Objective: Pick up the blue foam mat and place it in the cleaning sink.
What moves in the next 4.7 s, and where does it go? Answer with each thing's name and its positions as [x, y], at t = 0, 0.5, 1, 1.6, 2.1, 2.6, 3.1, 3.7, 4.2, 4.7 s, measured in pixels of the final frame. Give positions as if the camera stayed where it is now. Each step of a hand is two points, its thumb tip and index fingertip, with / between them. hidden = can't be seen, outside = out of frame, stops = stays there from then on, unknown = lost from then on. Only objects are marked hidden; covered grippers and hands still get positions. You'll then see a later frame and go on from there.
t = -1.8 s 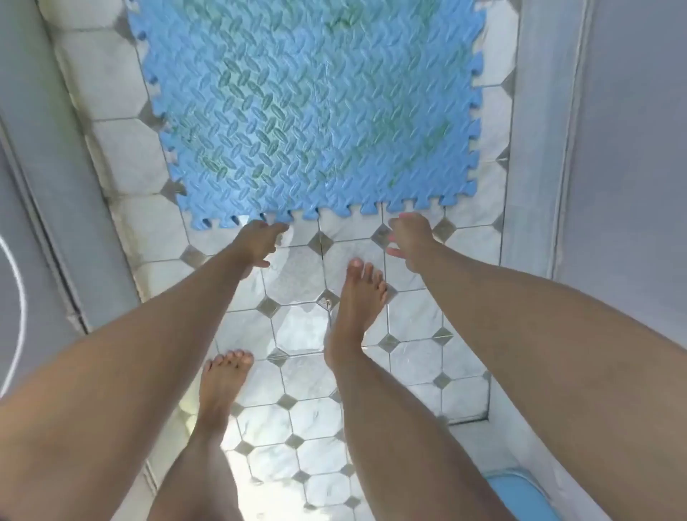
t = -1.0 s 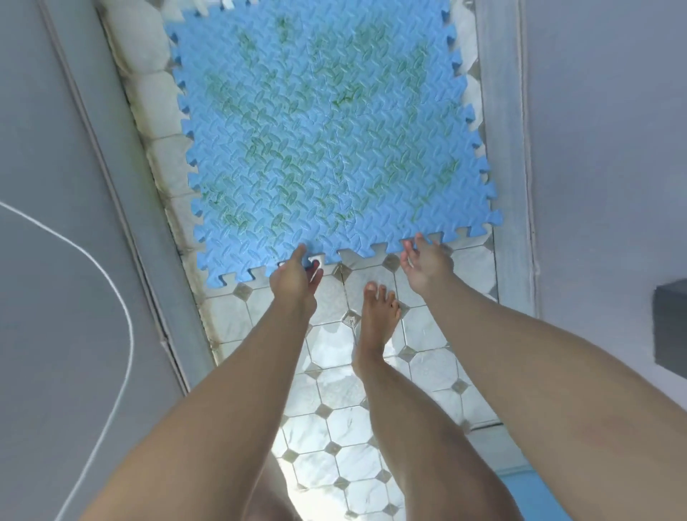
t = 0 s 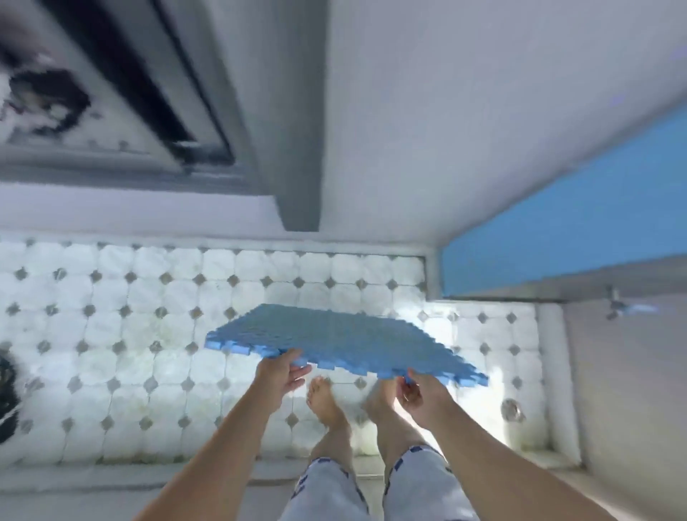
blue foam mat: [338, 338] [437, 388] [480, 388] [519, 376] [512, 381] [475, 378] stops
pink spray bottle: hidden outside outside outside outside outside outside outside [648, 376] [462, 332]
dark grey cloth: hidden outside outside outside outside outside outside outside outside [555, 442]
left hand: [299, 353]/[301, 354] [516, 388]/[516, 391] [614, 393]/[618, 396] [612, 386]/[609, 377] [602, 385]/[578, 374] outside outside outside outside [524, 360]/[510, 355]
right hand: [404, 373]/[405, 375] [584, 503]/[574, 506] [641, 507]/[628, 508] [615, 481]/[596, 485] [596, 486]/[578, 481] outside outside outside outside [559, 448]/[556, 444]

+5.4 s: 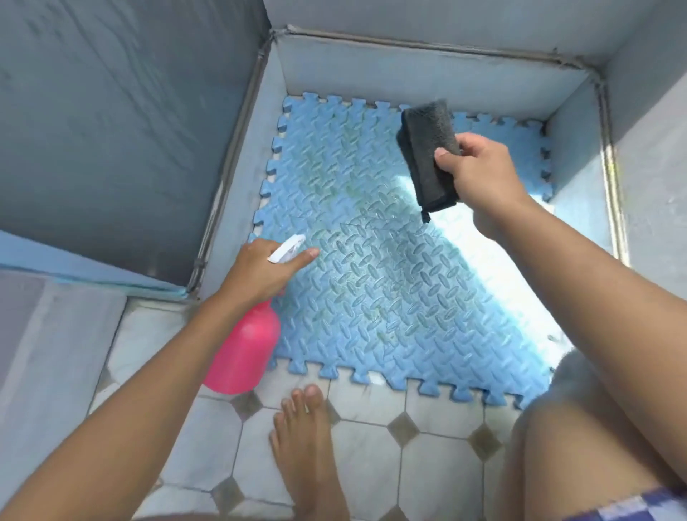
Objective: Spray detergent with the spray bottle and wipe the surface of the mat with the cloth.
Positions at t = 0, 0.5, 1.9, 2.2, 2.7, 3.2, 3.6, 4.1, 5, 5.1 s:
pink spray bottle: [247, 338] [255, 385] [231, 411] [217, 424] [198, 420] [216, 409] [223, 392] [207, 408] [232, 377] [229, 377]
dark grey cloth: [432, 157] [445, 188] [421, 208] [415, 212] [409, 220] [407, 222] [410, 221] [412, 221] [320, 345] [319, 326]
left hand: [315, 249]/[284, 279] [334, 319]/[304, 331] [265, 305]/[235, 338] [263, 318]/[228, 349] [283, 362]/[247, 365] [259, 309]/[226, 336] [285, 310]/[252, 327] [283, 348]/[251, 359] [259, 275]/[245, 292] [254, 275]/[240, 296]
right hand: [435, 152]/[431, 154] [450, 182]/[445, 187] [424, 198]/[423, 204] [418, 203]/[417, 207] [413, 211]/[411, 215] [412, 214]/[410, 218] [415, 212]/[412, 216] [416, 213]/[412, 217] [341, 362]/[319, 356] [345, 326]/[323, 318]

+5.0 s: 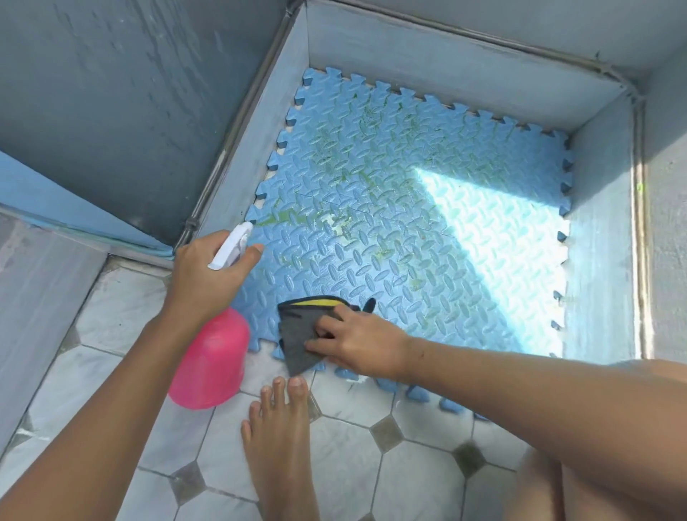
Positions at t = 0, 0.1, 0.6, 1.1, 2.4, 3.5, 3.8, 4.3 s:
pink spray bottle: [213, 349] [210, 349] [212, 345] [208, 347] [303, 305] [312, 306] [301, 306] [291, 309]
dark grey cloth: [311, 330] [313, 310] [300, 328] [272, 229] [540, 233] [533, 236] [533, 235] [456, 237]
left hand: [257, 243]/[239, 261] [252, 242]/[233, 264] [256, 242]/[229, 264] [250, 243]/[232, 262] [407, 256]/[364, 268] [409, 258]/[364, 255] [403, 308]/[364, 288] [384, 244]/[338, 247]
right hand: [332, 351]/[309, 341] [340, 314]/[318, 302] [325, 334]/[304, 331] [283, 248]/[271, 237] [553, 244]/[546, 243] [534, 248]/[541, 230] [534, 248]/[542, 230] [463, 250]/[457, 233]

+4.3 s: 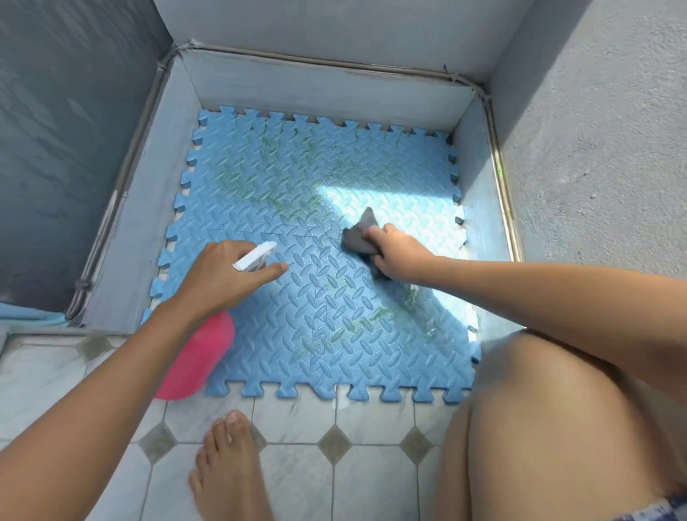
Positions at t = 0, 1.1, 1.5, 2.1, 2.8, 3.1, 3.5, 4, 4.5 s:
pink spray bottle: [202, 346] [217, 339] [213, 341] [200, 330] [246, 267] [257, 240] [265, 226] [270, 229] [265, 236]
dark grey cloth: [365, 242] [416, 271] [398, 260] [381, 341] [440, 210] [441, 210] [366, 181] [428, 135] [362, 197]
left hand: [284, 264]/[242, 275] [317, 281]/[283, 289] [311, 274]/[276, 280] [284, 249]/[259, 266] [322, 188]/[286, 209] [328, 163]/[296, 186] [315, 142]/[287, 170] [330, 157]/[300, 166] [332, 164]/[298, 179]
right hand: [373, 252]/[366, 238] [426, 286]/[423, 275] [404, 265]/[410, 256] [410, 339]/[392, 332] [432, 211]/[448, 206] [431, 212]/[445, 208] [365, 199]/[373, 189] [439, 140]/[442, 134] [380, 204]/[374, 188]

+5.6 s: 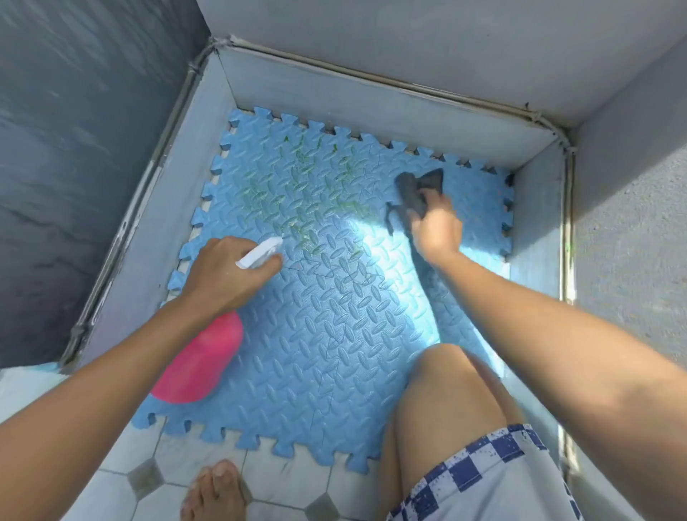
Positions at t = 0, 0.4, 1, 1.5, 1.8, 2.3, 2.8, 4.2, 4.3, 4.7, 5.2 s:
pink spray bottle: [204, 347] [197, 343] [194, 319] [203, 321] [203, 318] [181, 349] [184, 331] [163, 335] stops
dark grey cloth: [415, 193] [308, 269] [443, 176] [443, 175] [444, 174] [444, 174] [444, 175] [243, 264] [241, 305] [404, 168] [305, 262]
left hand: [281, 252]/[247, 275] [266, 246]/[234, 260] [233, 202]/[212, 236] [277, 226]/[244, 245] [269, 221]/[237, 241] [231, 233]/[201, 269] [255, 230]/[212, 254] [199, 223]/[190, 257] [204, 223]/[194, 254] [221, 225]/[200, 253] [216, 225]/[195, 252]
right hand: [414, 210]/[421, 195] [321, 270]/[314, 256] [443, 191]/[456, 188] [444, 191]/[455, 193] [445, 193]/[454, 192] [444, 192]/[454, 192] [445, 193]/[454, 193] [267, 284]/[256, 264] [271, 317]/[253, 299] [402, 188]/[406, 181] [326, 252]/[319, 239]

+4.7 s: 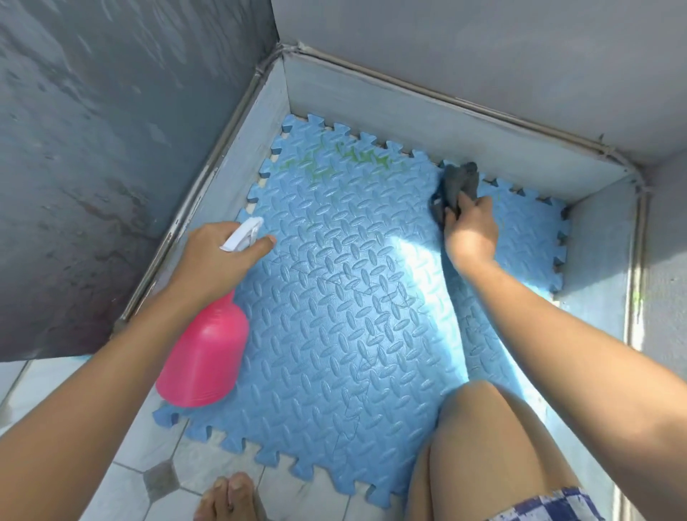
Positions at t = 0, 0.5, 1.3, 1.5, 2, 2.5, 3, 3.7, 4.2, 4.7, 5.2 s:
pink spray bottle: [208, 341] [204, 340] [236, 283] [217, 315] [205, 325] [203, 331] [207, 326] [195, 374] [155, 409] [127, 449] [2, 443]
dark grey cloth: [456, 190] [345, 276] [441, 177] [399, 152] [270, 197] [369, 143] [356, 215] [460, 183] [226, 355] [425, 184] [198, 400]
left hand: [272, 232]/[244, 256] [267, 232]/[240, 255] [307, 172]/[277, 210] [278, 197]/[261, 227] [244, 207]/[235, 235] [248, 216]/[243, 241] [258, 213]/[253, 232] [274, 271]/[232, 292] [201, 296]/[165, 325] [177, 334]/[169, 364] outside
right hand: [452, 210]/[456, 203] [368, 269]/[362, 254] [437, 184]/[453, 173] [384, 155]/[398, 153] [270, 215]/[270, 205] [372, 156]/[376, 138] [373, 230]/[365, 213] [452, 196]/[464, 180] [247, 379]/[231, 371] [419, 205]/[422, 187] [241, 395]/[214, 400]

